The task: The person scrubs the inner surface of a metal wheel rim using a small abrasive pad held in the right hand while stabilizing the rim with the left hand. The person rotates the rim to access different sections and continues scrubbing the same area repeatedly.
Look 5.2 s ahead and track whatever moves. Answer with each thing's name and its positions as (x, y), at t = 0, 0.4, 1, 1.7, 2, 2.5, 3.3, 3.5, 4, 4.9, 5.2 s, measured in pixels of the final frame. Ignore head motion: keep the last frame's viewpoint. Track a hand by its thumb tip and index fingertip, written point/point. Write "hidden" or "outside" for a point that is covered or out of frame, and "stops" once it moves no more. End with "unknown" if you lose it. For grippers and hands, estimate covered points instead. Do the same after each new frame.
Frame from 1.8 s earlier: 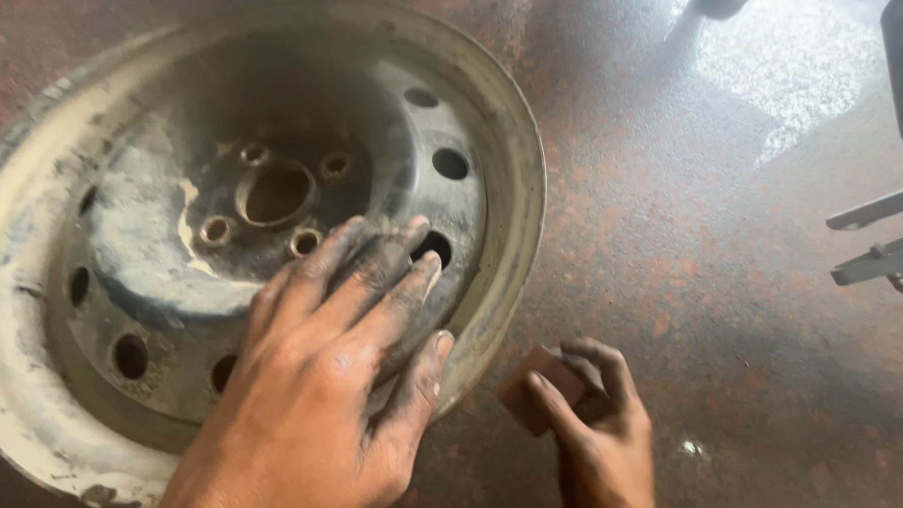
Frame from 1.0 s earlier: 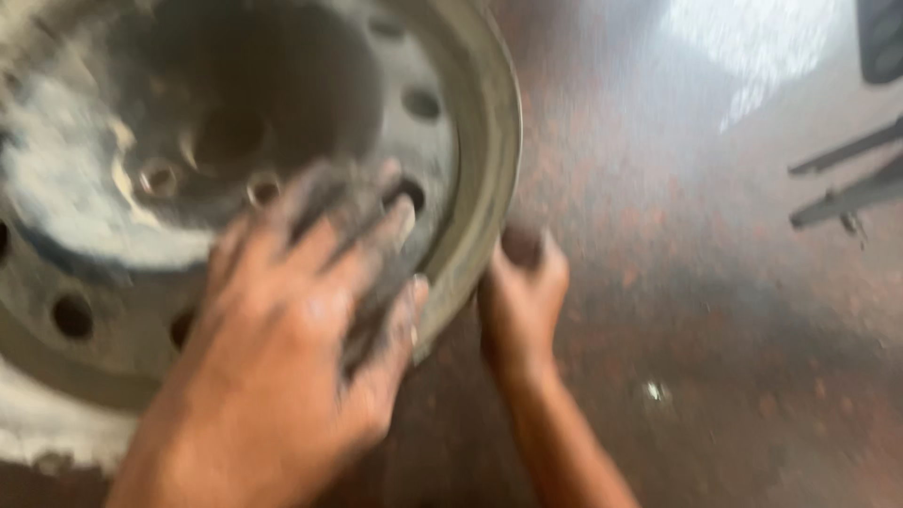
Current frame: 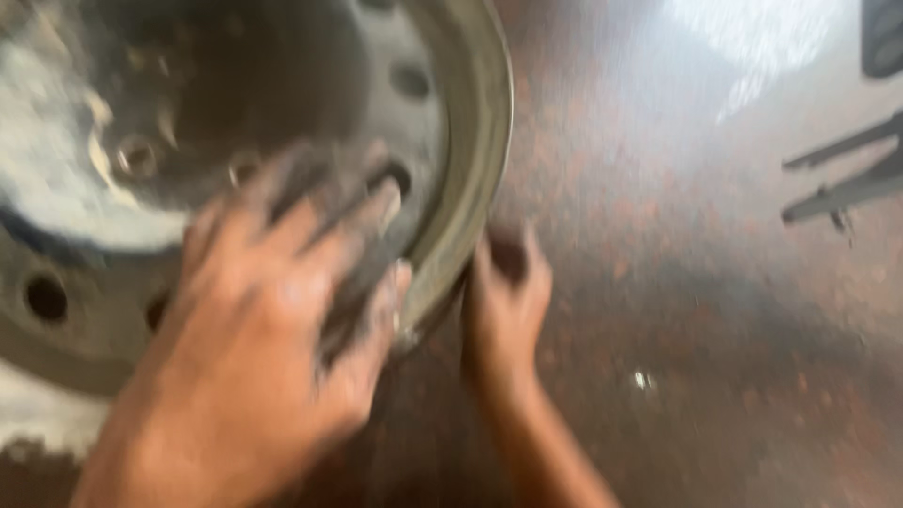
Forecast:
steel wheel rim: (209, 135) (205, 126) (209, 128) (202, 152) (198, 150) (210, 149) (276, 118) (238, 160) (177, 125) (179, 118) (165, 102)
small brown abrasive pad: (506, 258) (512, 226) (508, 222) (508, 227) (506, 220) (501, 245) (613, 47) (592, 70) (506, 197) (515, 166) (510, 154)
left hand: (383, 289)/(383, 199) (392, 283)/(388, 187) (393, 277)/(385, 195) (380, 310)/(380, 223) (372, 311)/(372, 224) (384, 302)/(381, 217) (327, 329)/(233, 320) (428, 308)/(370, 324) (413, 334)/(312, 335) (397, 364)/(318, 338) (396, 364)/(311, 349)
right hand: (476, 231)/(475, 221) (466, 213)/(467, 213) (473, 205)/(471, 208) (466, 214)/(471, 200) (466, 203)/(467, 192) (463, 233)/(468, 232) (572, 2)/outside (550, 48)/(547, 45) (470, 196)/(474, 207) (468, 179)/(468, 167) (465, 169)/(466, 163)

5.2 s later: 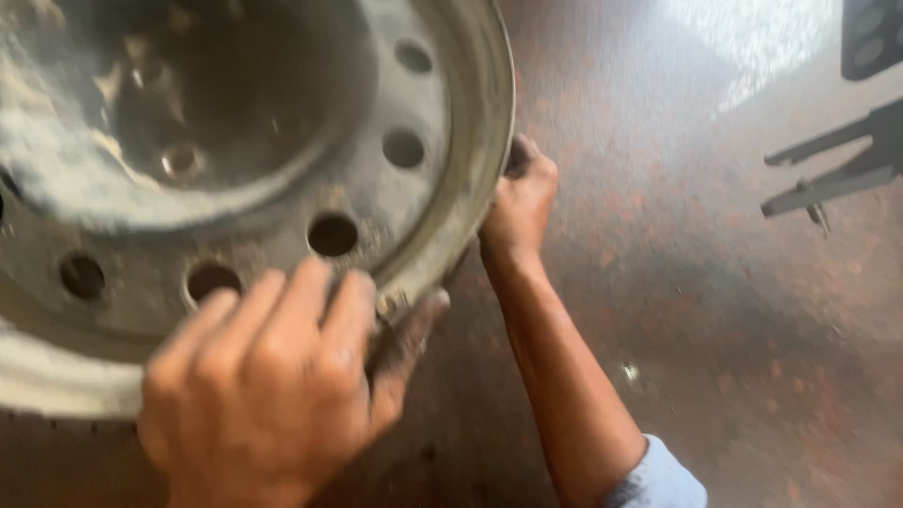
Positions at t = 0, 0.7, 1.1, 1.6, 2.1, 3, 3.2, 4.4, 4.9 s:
steel wheel rim: (219, 113) (218, 152) (226, 131) (224, 149) (221, 143) (233, 148) (231, 148) (230, 134) (247, 141)
small brown abrasive pad: (516, 158) (500, 259) (518, 200) (496, 272) (500, 261) (516, 217) (512, 235) (522, 182) (525, 217)
left hand: (414, 346)/(338, 332) (421, 326)/(351, 309) (433, 324)/(348, 330) (419, 330)/(342, 328) (419, 312)/(343, 306) (425, 330)/(346, 324) (422, 327)/(343, 330) (413, 349)/(327, 355) (320, 395)/(227, 355)
right hand: (475, 172)/(475, 166) (469, 209)/(476, 202) (476, 195)/(478, 193) (466, 240)/(471, 230) (471, 203)/(476, 205) (475, 202)/(478, 205) (465, 217)/(471, 221) (476, 173)/(474, 162) (490, 212)/(489, 200)

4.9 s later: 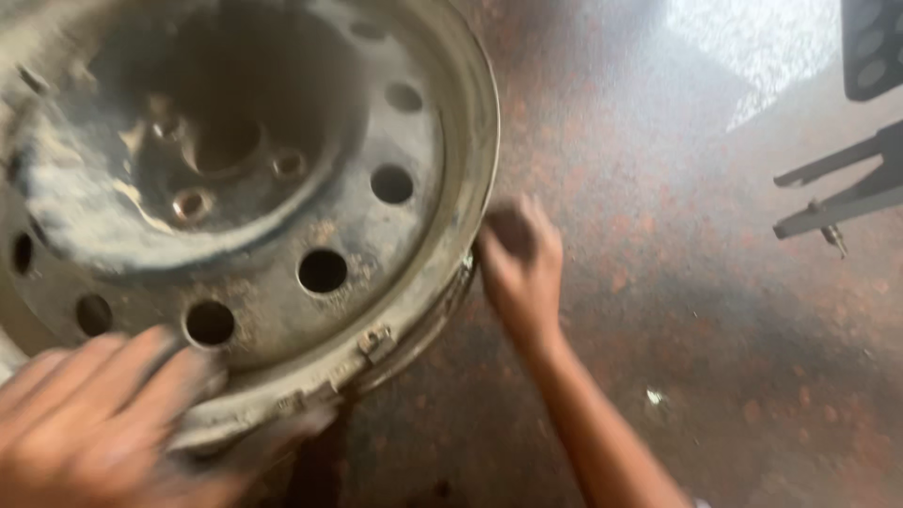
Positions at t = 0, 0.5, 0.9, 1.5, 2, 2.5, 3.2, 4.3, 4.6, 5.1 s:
steel wheel rim: (223, 161) (219, 176) (203, 142) (148, 152) (176, 132) (165, 130) (170, 129) (170, 135) (172, 138) (165, 132)
small brown abrasive pad: (508, 231) (493, 271) (511, 165) (535, 173) (489, 236) (468, 232) (483, 195) (481, 161) (477, 191) (483, 170)
left hand: (297, 416)/(202, 377) (357, 381)/(248, 366) (358, 415)/(244, 372) (310, 377)/(199, 390) (329, 396)/(242, 337) (361, 346)/(275, 313) (358, 348)/(282, 325) (352, 346)/(265, 342) (340, 345)/(255, 350) (350, 343)/(271, 334)
right hand: (473, 226)/(472, 214) (468, 243)/(476, 241) (465, 152)/(460, 134) (529, 170)/(525, 136) (462, 245)/(486, 229) (444, 215)/(449, 205) (433, 189)/(447, 151) (439, 170)/(444, 147) (437, 190)/(440, 191) (444, 183)/(447, 183)

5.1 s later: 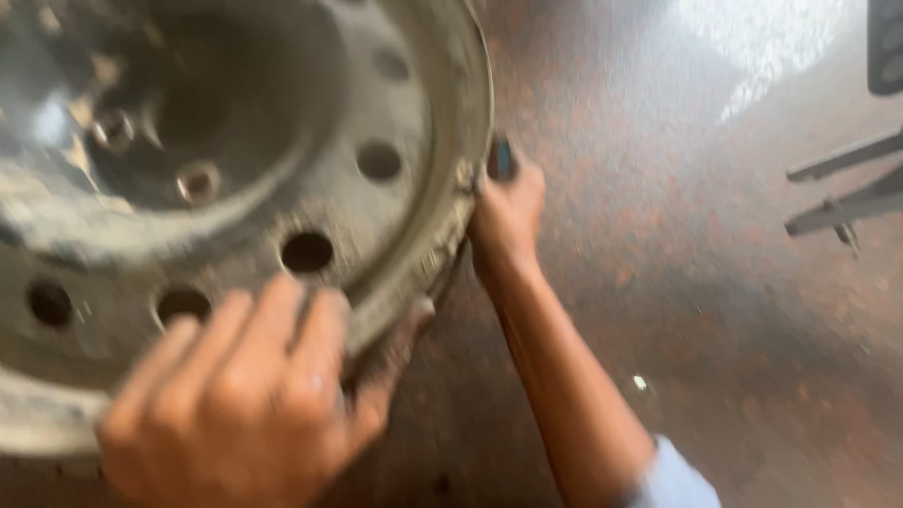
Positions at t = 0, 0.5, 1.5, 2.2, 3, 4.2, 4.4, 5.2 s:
steel wheel rim: (195, 130) (183, 149) (180, 122) (180, 133) (175, 146) (173, 137) (181, 140) (173, 153)
small brown abrasive pad: (501, 161) (497, 180) (490, 219) (499, 178) (466, 276) (473, 238) (460, 268) (486, 224)
left hand: (381, 336)/(302, 329) (380, 347)/(300, 341) (376, 317)/(295, 310) (364, 365)/(302, 325) (381, 320)/(297, 312) (414, 308)/(287, 319) (411, 303)/(288, 314) (372, 320)/(292, 312)
right hand: (463, 175)/(465, 175) (449, 176)/(457, 163) (458, 189)/(462, 179) (442, 180)/(459, 138) (431, 254)/(447, 240) (464, 260)/(452, 238) (456, 287)/(439, 251) (461, 249)/(446, 222)

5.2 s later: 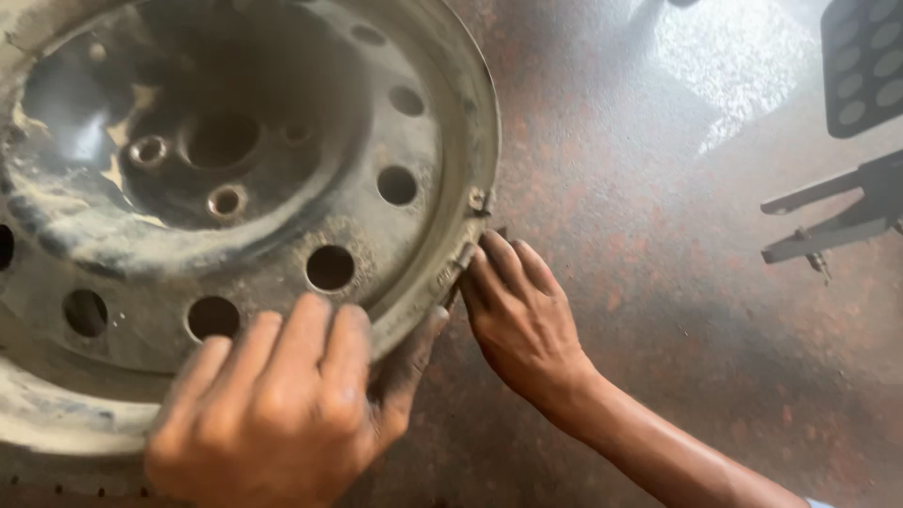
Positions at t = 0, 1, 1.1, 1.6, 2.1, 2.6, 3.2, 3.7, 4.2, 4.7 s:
steel wheel rim: (220, 158) (225, 147) (221, 133) (213, 149) (198, 155) (214, 159) (214, 155) (216, 146) (199, 148) (194, 166)
small brown abrasive pad: (497, 237) (472, 270) (469, 250) hidden hidden hidden hidden (512, 235) (495, 256) (489, 233)
left hand: (395, 324)/(321, 314) (306, 389)/(201, 351) (317, 382)/(214, 363) (349, 367)/(265, 366) (337, 397)/(276, 367) (359, 382)/(275, 364) (341, 395)/(276, 378) (341, 391)/(271, 356) (338, 369)/(267, 351) (371, 377)/(273, 356)
right hand: (472, 260)/(458, 233) (499, 283)/(471, 250) (485, 276)/(461, 248) (491, 239)/(471, 225) (496, 227)/(476, 218) (470, 268)/(457, 269) (510, 223)/(495, 236) (504, 228)/(479, 238) (497, 231)/(474, 237) (498, 219)/(469, 218)

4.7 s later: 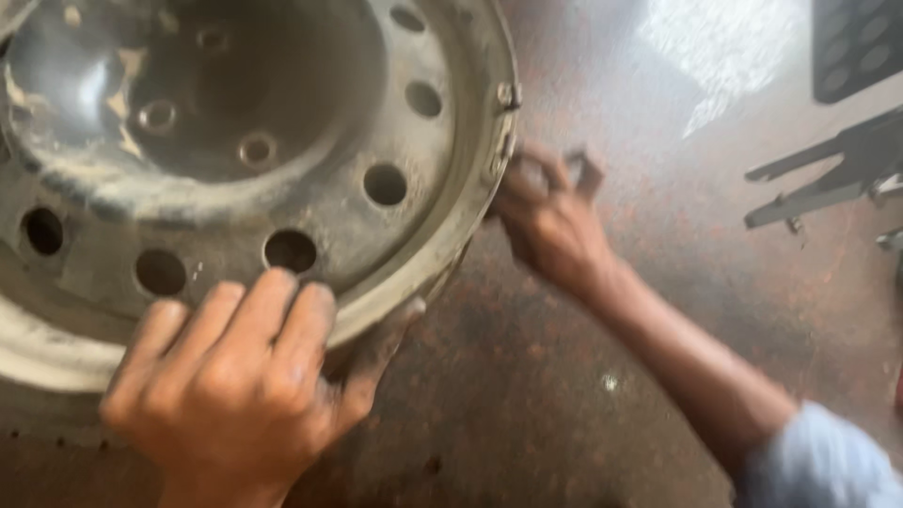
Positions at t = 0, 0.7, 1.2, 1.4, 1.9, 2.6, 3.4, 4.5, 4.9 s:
steel wheel rim: (233, 113) (248, 113) (248, 116) (245, 108) (243, 115) (231, 119) (244, 109) (237, 92) (233, 96)
small brown abrasive pad: (499, 203) (506, 223) (484, 268) (487, 239) (495, 223) (467, 261) hidden hidden hidden
left hand: (400, 324)/(305, 303) (422, 322)/(319, 311) (433, 307)/(322, 287) (441, 317)/(327, 299) (448, 319)/(332, 322) (445, 311)/(328, 314) (445, 319)/(325, 319) (393, 290)/(316, 285) (421, 288)/(322, 303)
right hand: (508, 189)/(480, 189) (502, 217)/(481, 221) (486, 248)/(471, 248) (499, 233)/(481, 232) (508, 234)/(488, 233) (471, 268)/(454, 252) (503, 226)/(484, 227) (479, 218)/(462, 199) (504, 194)/(475, 181)

